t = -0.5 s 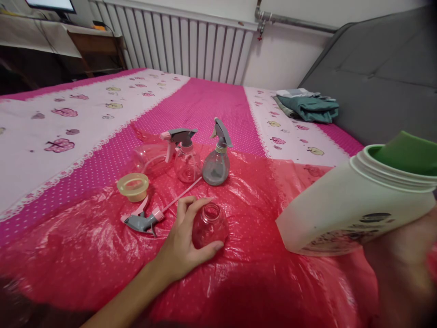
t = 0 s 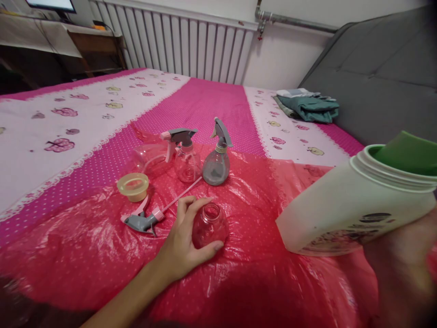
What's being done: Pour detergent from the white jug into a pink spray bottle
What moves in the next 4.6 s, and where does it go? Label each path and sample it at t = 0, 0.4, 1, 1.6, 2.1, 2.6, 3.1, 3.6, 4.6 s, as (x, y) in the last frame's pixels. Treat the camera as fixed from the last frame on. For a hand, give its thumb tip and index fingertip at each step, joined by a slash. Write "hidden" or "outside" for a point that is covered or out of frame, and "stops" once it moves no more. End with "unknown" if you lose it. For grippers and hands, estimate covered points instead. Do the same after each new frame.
white detergent jug with green spout: (360, 205) (360, 205) (360, 205) (358, 205) (351, 204) (342, 203) (331, 201) (326, 197) (330, 195)
right hand: outside/(384, 164) outside/(381, 163) outside/(381, 163) outside/(376, 169) unknown

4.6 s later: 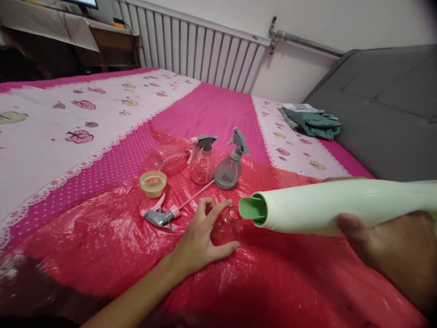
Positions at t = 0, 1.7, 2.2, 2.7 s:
left hand: (237, 243)/(231, 204) (236, 244)/(230, 204) (234, 242)/(226, 204) (228, 231)/(224, 200)
right hand: (338, 214)/(337, 187) (342, 208)/(335, 215) unknown

